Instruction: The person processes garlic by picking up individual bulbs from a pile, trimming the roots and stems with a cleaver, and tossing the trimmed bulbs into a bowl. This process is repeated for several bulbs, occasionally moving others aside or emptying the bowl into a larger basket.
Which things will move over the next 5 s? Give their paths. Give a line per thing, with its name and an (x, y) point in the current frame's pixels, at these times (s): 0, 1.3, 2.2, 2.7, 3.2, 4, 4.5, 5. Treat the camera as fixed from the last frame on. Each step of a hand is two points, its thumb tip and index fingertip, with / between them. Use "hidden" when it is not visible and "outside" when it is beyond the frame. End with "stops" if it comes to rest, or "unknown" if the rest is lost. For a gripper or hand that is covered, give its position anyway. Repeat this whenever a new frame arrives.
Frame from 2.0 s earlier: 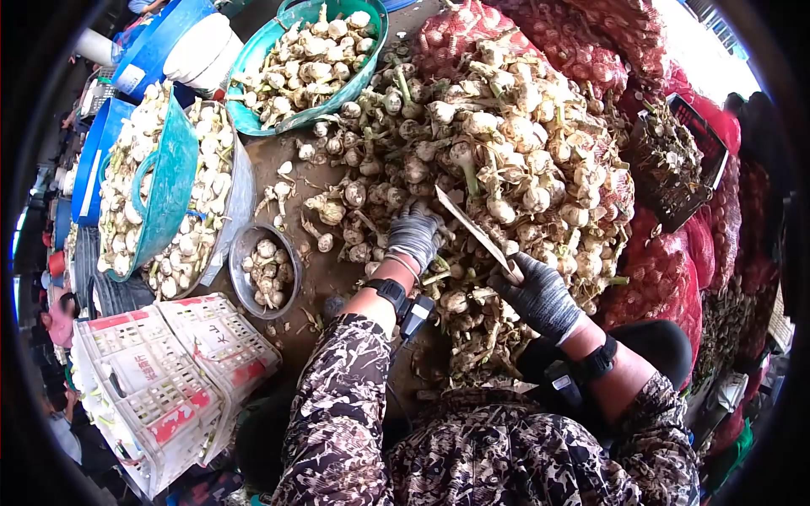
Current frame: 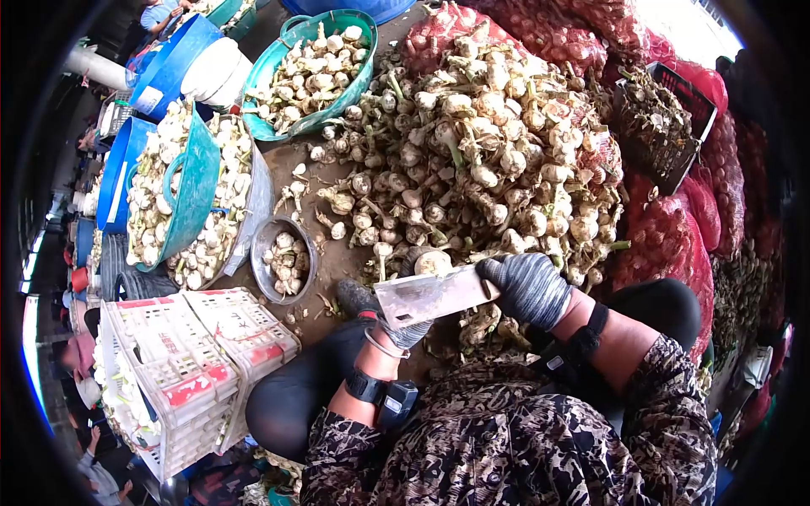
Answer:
steel cleaver: (433, 296) (448, 221) (482, 174) (433, 300) (476, 221) (465, 213) (451, 196) (426, 281)
garlic bulb: hidden (432, 244) (441, 239) (445, 255) (442, 281) hidden hidden hidden
garlic bulb: hidden hidden hidden hidden hidden hidden (409, 192) (430, 244)
left hand: (430, 297)/(438, 270) (418, 219)/(427, 216) (462, 256)/(446, 217) (418, 261)/(448, 247) (472, 306)/(464, 264) (381, 192)/(358, 204) (403, 211)/(404, 199) (414, 266)/(428, 240)
right hand: (493, 292)/(486, 276) (487, 250)/(494, 236) (474, 235)/(479, 250) (506, 297)/(497, 281) (517, 253)/(520, 243) (482, 251)/(492, 232) (484, 233)/(491, 220) (497, 284)/(492, 267)

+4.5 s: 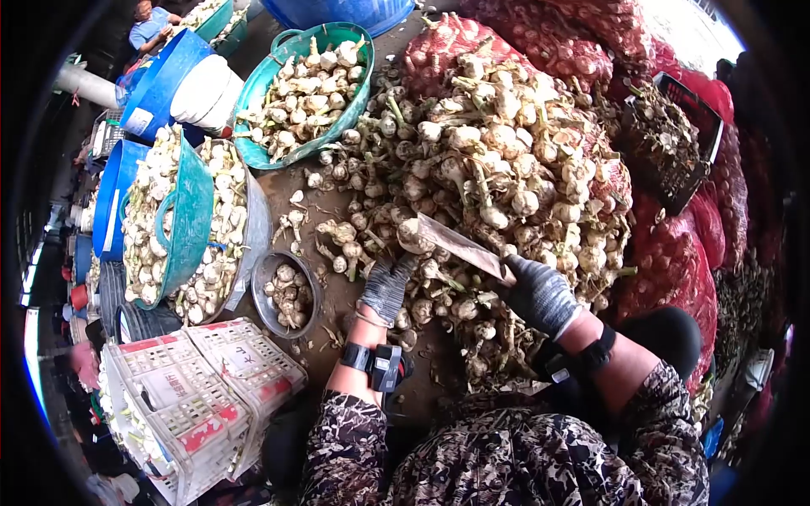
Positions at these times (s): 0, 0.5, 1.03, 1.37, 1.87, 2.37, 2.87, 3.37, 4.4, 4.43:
steel cleaver: (462, 247) (438, 344) (512, 250) (510, 259) (479, 283) (513, 235) (485, 287) (461, 337) (490, 262) (490, 262)
garlic bulb: (415, 235) (442, 303) (474, 356) (491, 327) (433, 302) hidden hidden hidden hidden hidden
garlic bulb: hidden hidden hidden hidden hidden hidden hidden (458, 300) (480, 342) (480, 338)
left hand: (410, 257)/(410, 242) (426, 327)/(439, 298) (503, 375)/(474, 328) (464, 332)/(454, 279) (442, 311)/(435, 298) (497, 341)/(473, 316) (494, 342)/(467, 315) (482, 322)/(482, 302) (490, 362)/(446, 301) (468, 352)/(435, 293)
right hand: (496, 286)/(503, 271) (509, 344)/(505, 327) (536, 294)/(540, 284) (502, 352)/(501, 315) (518, 311)/(527, 301) (534, 288)/(542, 278) (519, 323)/(530, 304) (516, 351)/(519, 331) (483, 355)/(482, 323) (483, 356)/(483, 323)

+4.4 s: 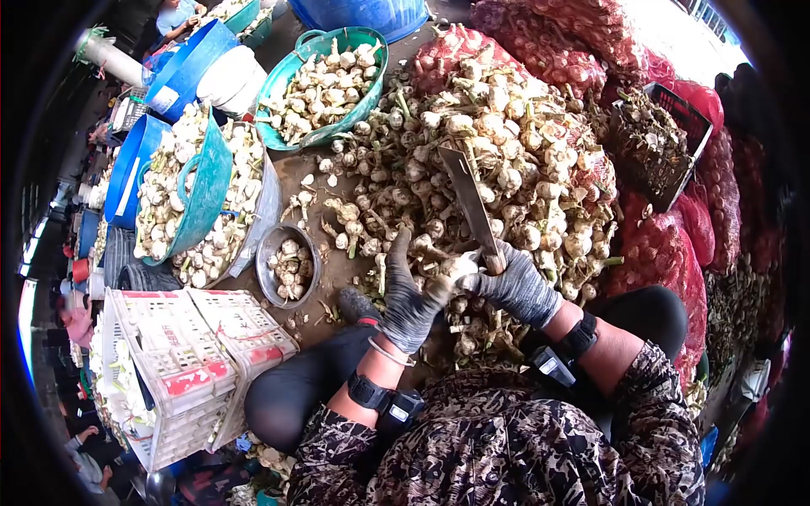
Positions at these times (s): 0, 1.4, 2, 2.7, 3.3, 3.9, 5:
steel cleaver: (468, 202) (467, 214) (442, 225) (521, 173) (439, 288) (463, 237) (433, 223)
garlic bulb: hidden hidden (429, 251) (459, 238) (452, 252) (381, 262) hidden
left hand: (447, 276)/(422, 232) (422, 182)/(406, 163) (437, 237)/(439, 220) (474, 276)/(467, 223) (460, 274)/(449, 237) (402, 270)/(389, 254) (436, 224)/(434, 207)
right hand: (461, 285)/(463, 261) (490, 250)/(500, 239) (474, 261)/(485, 243) (503, 227)/(498, 242) (499, 290)/(501, 279) (501, 259)/(505, 256) (480, 247)/(482, 231)

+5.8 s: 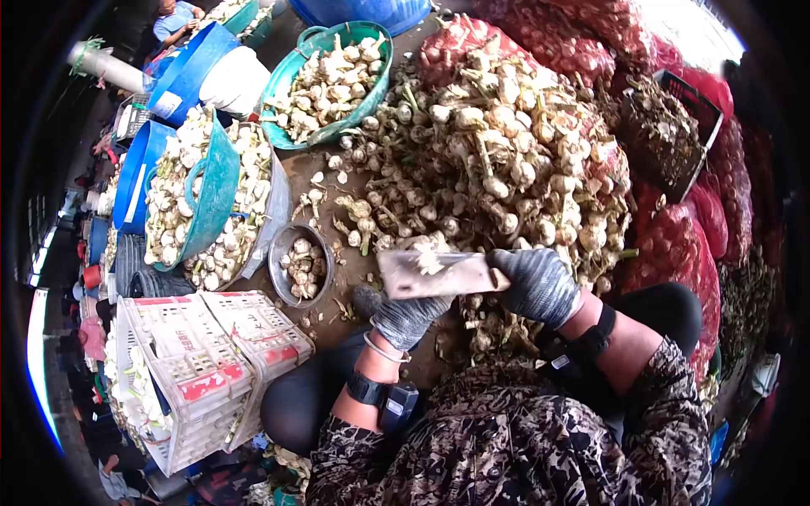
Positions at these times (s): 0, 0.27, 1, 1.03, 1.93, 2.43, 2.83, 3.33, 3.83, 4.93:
steel cleaver: (438, 273) (429, 310) (424, 312) (424, 313) (444, 219) (476, 239) (487, 202) (463, 215) (447, 274) (453, 268)
garlic bulb: (427, 249) (442, 264) (434, 266) (435, 267) (452, 279) (395, 265) hidden hidden hidden hidden
garlic bulb: hidden hidden hidden hidden hidden hidden hidden (422, 194) (444, 245) hidden
left hand: (451, 288)/(432, 244) (449, 284)/(431, 247) (403, 282)/(430, 250) (412, 282)/(433, 252) (423, 255)/(443, 243) (389, 238)/(392, 234) (379, 150)/(371, 146) (425, 187)/(426, 185) (460, 265)/(452, 240) (462, 279)/(458, 267)
right hand: (497, 278)/(494, 259) (497, 305)/(491, 289) (487, 306)/(487, 288) (488, 307)/(487, 288) (458, 298)/(454, 253) (508, 268)/(518, 261) (504, 245)/(509, 240) (500, 246)/(502, 230) (504, 284)/(501, 265) (500, 284)/(506, 265)

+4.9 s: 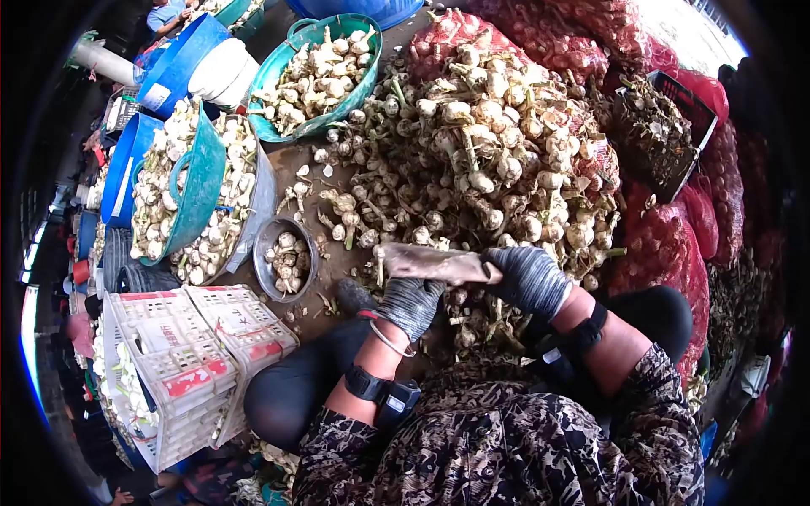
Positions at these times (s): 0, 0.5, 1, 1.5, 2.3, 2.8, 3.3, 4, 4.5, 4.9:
steel cleaver: (435, 264) (474, 172) (430, 266) (438, 283) (449, 221) (428, 211) (409, 261) (458, 192) (426, 264) (463, 223)
garlic bulb: hidden (437, 256) (426, 240) (427, 260) hidden hidden hidden hidden hidden hidden
garlic bulb: (344, 202) (344, 202) (344, 202) (344, 202) (354, 194) (361, 187) (419, 227) (450, 280) (438, 282) (391, 261)
left hand: (445, 276)/(441, 263) (450, 277)/(424, 221) (443, 273)/(433, 238) (449, 293)/(437, 263) (349, 187)/(346, 180) (375, 194)/(359, 178) (416, 256)/(415, 227) (474, 317)/(445, 243) (446, 272)/(444, 245) (375, 231)/(381, 231)
right hand: (483, 281)/(490, 261) (464, 243)/(467, 243) (482, 285)/(481, 263) (496, 276)/(495, 267) (475, 246)/(481, 233) (458, 240)/(465, 223) (475, 268)/(471, 252) (473, 263)/(466, 260) (471, 298)/(474, 257) (491, 257)/(498, 254)

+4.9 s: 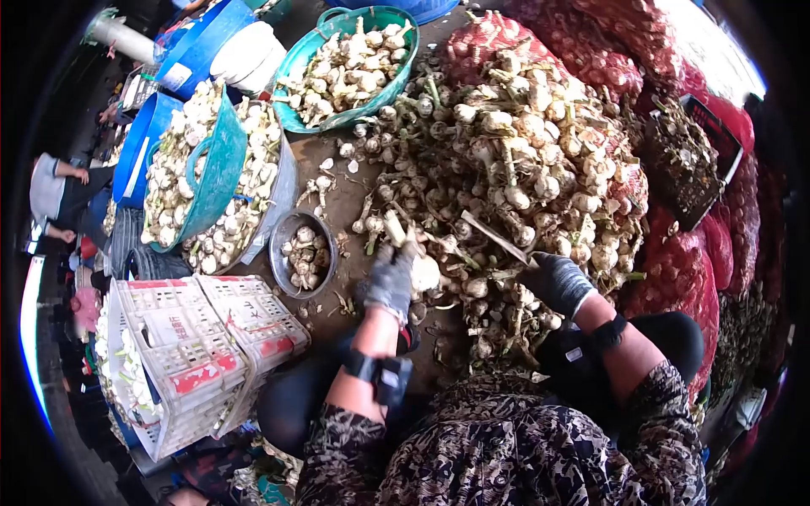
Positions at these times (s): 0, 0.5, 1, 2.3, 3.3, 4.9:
steel cleaver: (495, 238) (479, 240) (457, 238) (482, 201) (479, 237) (542, 177)
garlic bulb: hidden hidden (399, 209) (472, 280) hidden hidden
left hand: (408, 240)/(412, 240) (375, 204)/(365, 202) (413, 213)/(399, 195) (489, 299)/(469, 246) (326, 179)/(321, 162) (496, 296)/(474, 234)
right hand: (520, 275)/(526, 272) (505, 272)/(513, 255) (491, 268)/(502, 252) (494, 272)/(489, 263) (501, 275)/(520, 261) (517, 240)/(517, 248)

